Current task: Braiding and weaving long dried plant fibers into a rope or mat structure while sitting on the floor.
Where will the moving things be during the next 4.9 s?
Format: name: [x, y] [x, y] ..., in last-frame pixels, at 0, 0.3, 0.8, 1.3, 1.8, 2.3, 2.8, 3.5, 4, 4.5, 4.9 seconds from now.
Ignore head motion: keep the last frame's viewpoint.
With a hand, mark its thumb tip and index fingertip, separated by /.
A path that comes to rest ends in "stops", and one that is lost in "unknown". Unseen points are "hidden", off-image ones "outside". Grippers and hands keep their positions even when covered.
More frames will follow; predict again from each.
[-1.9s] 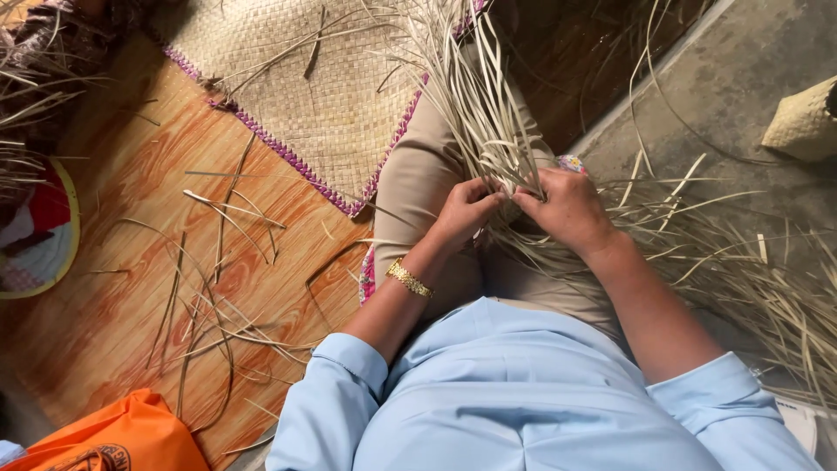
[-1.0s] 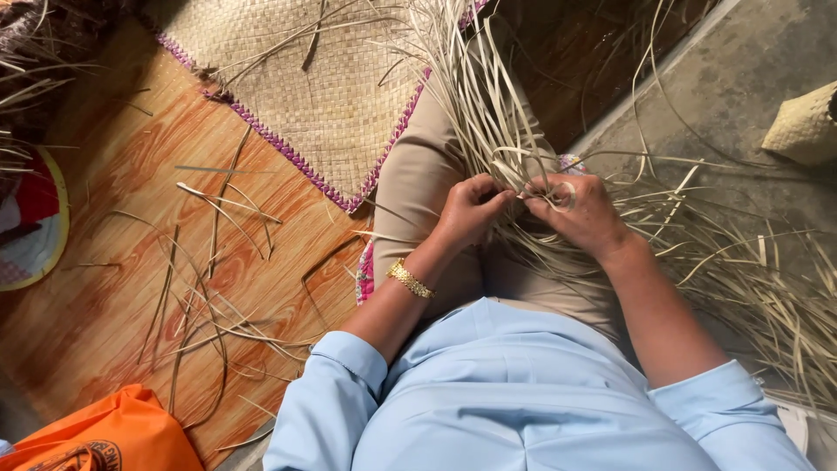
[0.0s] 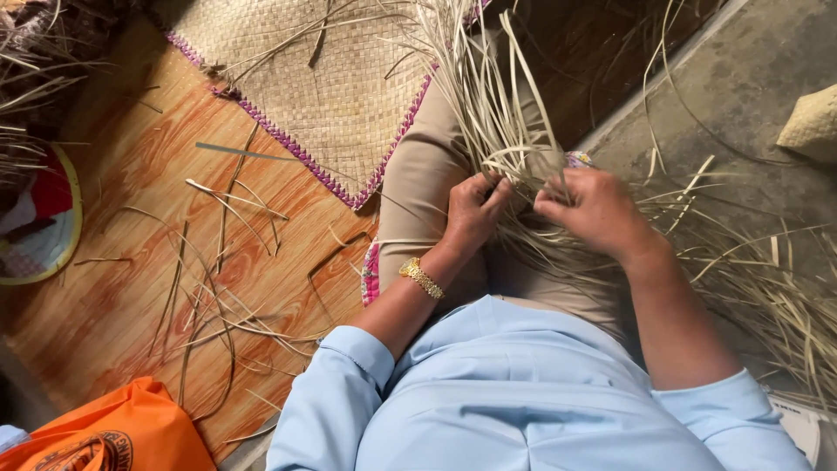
partly woven bundle of dried fibers: [513, 170] [505, 173] [520, 178] [513, 189] [517, 186] [520, 188] [520, 149] [530, 167] [535, 180] [523, 219] [498, 207]
left hand: [506, 183]/[503, 196] [515, 197]/[503, 198] [515, 184]/[504, 186] [330, 41]/[325, 42] [495, 202]/[486, 181] [520, 188]/[489, 181] [522, 158]/[496, 171] [524, 174]/[499, 189] [501, 216]/[467, 173] [463, 48]/[431, 24] [390, 177]/[396, 156]
right hand: [540, 209]/[558, 208] [527, 222]/[537, 186] [522, 239]/[533, 196] [517, 242]/[529, 231] [504, 243]/[528, 227] [526, 233]/[531, 241] [525, 188]/[527, 192] [566, 276]/[588, 212] [530, 222]/[550, 221] [528, 243]/[529, 236] [491, 252]/[526, 249]

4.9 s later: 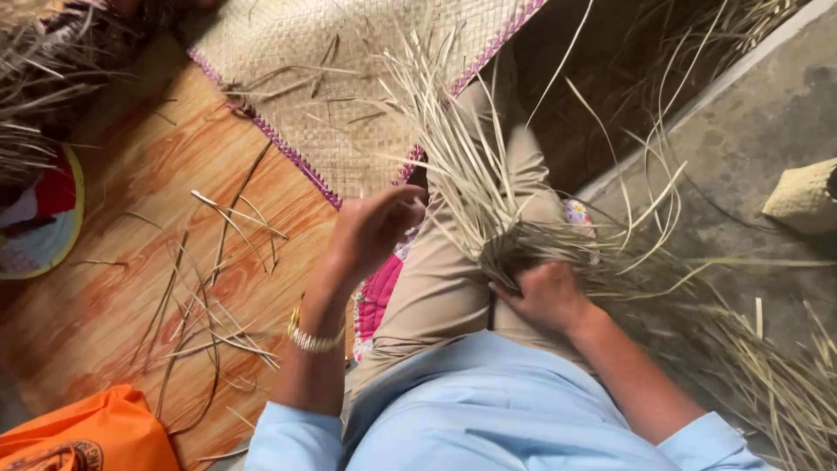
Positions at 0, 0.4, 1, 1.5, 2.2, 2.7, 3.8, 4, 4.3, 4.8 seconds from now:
partly woven bundle of dried fibers: [505, 249] [504, 243] [507, 229] [514, 229] [515, 239] [512, 227] [495, 206] [516, 232] [537, 240] [508, 248]
left hand: [412, 213]/[421, 194] [489, 259]/[468, 236] [506, 233]/[490, 240] [509, 230]/[494, 248] [523, 240]/[508, 250] [509, 226]/[506, 236] [461, 210]/[465, 209] [504, 239]/[504, 239] [515, 235]/[513, 253] [490, 224]/[497, 240]
right hand: [495, 292]/[528, 292] [508, 287]/[516, 286] [521, 289]/[525, 266] [544, 283]/[547, 266] [528, 259]/[526, 246] [529, 261]/[532, 257] outside outside/[827, 406] [651, 260]/[673, 221] [647, 179]/[672, 167]

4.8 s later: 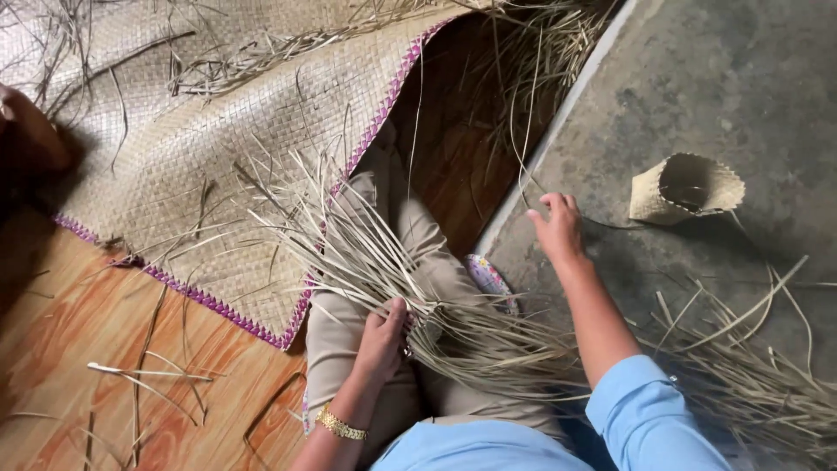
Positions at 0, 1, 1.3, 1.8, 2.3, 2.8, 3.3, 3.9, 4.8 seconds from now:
partly woven bundle of dried fibers: [421, 318] [423, 331] [400, 349] [385, 315] stops
single long dried fiber strip: [540, 194] [446, 281] [426, 318] [415, 333] [394, 328] [393, 332] [371, 321] [408, 314] [368, 332]
left hand: [402, 298]/[414, 309] [408, 304]/[372, 293] [401, 302]/[374, 287] [405, 363]/[395, 338] [329, 347]/[321, 332] [345, 279]/[355, 253] [246, 273]/[245, 251] [368, 356]/[355, 328] [355, 351]/[350, 343]
right hand: [529, 215]/[543, 201] [442, 304]/[445, 291] [420, 355]/[418, 318] [431, 343]/[420, 329] [427, 338]/[412, 336] [412, 400]/[384, 383] [467, 384]/[462, 375] [424, 338]/[396, 325] [611, 251]/[601, 232]

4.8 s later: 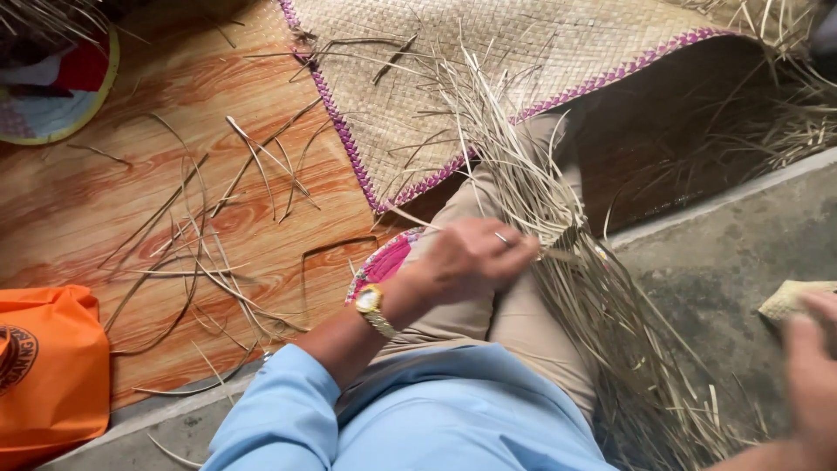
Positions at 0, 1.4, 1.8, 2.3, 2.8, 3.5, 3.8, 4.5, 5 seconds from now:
single long dried fiber strip: [523, 245] [535, 234] [587, 251] [645, 252] [567, 263] [492, 231] [482, 236] [568, 256] [607, 250]
left hand: [525, 248]/[534, 238] [455, 195]/[458, 195] [446, 170]/[435, 163] [471, 216]/[489, 207] [565, 265]/[550, 271] [419, 87]/[432, 72] [378, 79]/[394, 68] [370, 77]/[313, 28] [522, 249]/[516, 247]
right hand: [797, 323]/[805, 300] [607, 304]/[600, 285] [611, 284]/[605, 269] [708, 278]/[705, 274] [563, 282]/[562, 266] [550, 330]/[548, 313] [557, 336]/[554, 321] [606, 296]/[581, 264] [636, 261]/[639, 251]

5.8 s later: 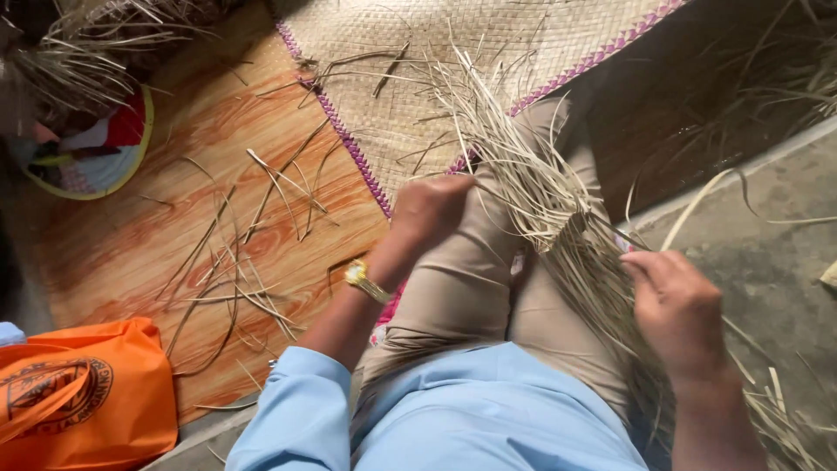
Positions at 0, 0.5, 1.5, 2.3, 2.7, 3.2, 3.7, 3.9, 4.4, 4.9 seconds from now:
partly woven bundle of dried fibers: [560, 228] [560, 228] [560, 228] [586, 242] [607, 246] [596, 255] [602, 254] stops
single long dried fiber strip: [556, 222] [485, 179] [591, 218] [640, 238] [663, 259] [661, 267] [663, 268] [662, 268] [665, 241] [657, 240]
left hand: [473, 189]/[464, 194] [316, 113]/[329, 124] [319, 146]/[306, 122] [564, 248]/[556, 246] [589, 262]/[578, 264] [571, 257]/[577, 254] [586, 272]/[583, 260] [582, 266]/[579, 257] [578, 268]/[580, 260] [580, 259]/[583, 251]
right hand: [632, 272]/[627, 259] [648, 250]/[643, 240] [604, 227]/[610, 225] [577, 246]/[579, 237] [607, 258]/[604, 248] [593, 258]/[597, 253] [593, 263]/[597, 255] [595, 255]/[597, 254] [585, 255]/[589, 248] [605, 257]/[614, 260]

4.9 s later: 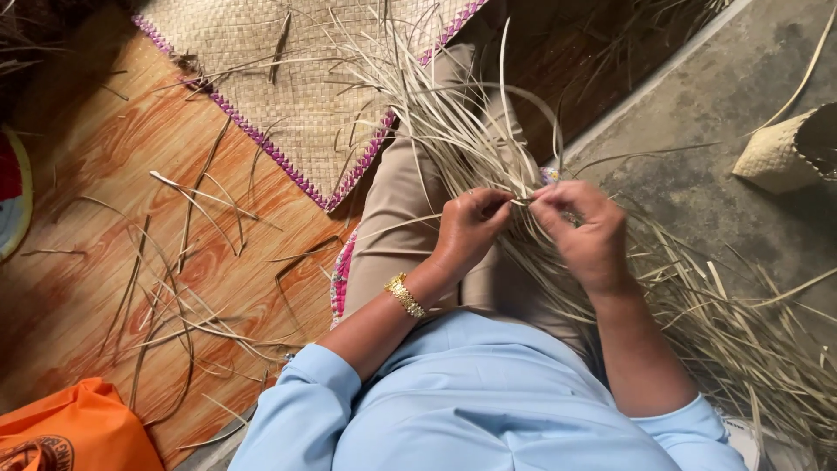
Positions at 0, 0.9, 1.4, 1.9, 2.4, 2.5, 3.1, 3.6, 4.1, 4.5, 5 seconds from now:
right hand: [529, 203]/[538, 204] [562, 11]/[572, 33] [501, 203]/[504, 194] [514, 219]/[512, 219] [524, 199]/[526, 188] [524, 198]/[526, 187] [526, 231]/[522, 227] [524, 214]/[523, 211] [535, 191]/[544, 176] [513, 204]/[529, 204] [545, 207]/[568, 203]

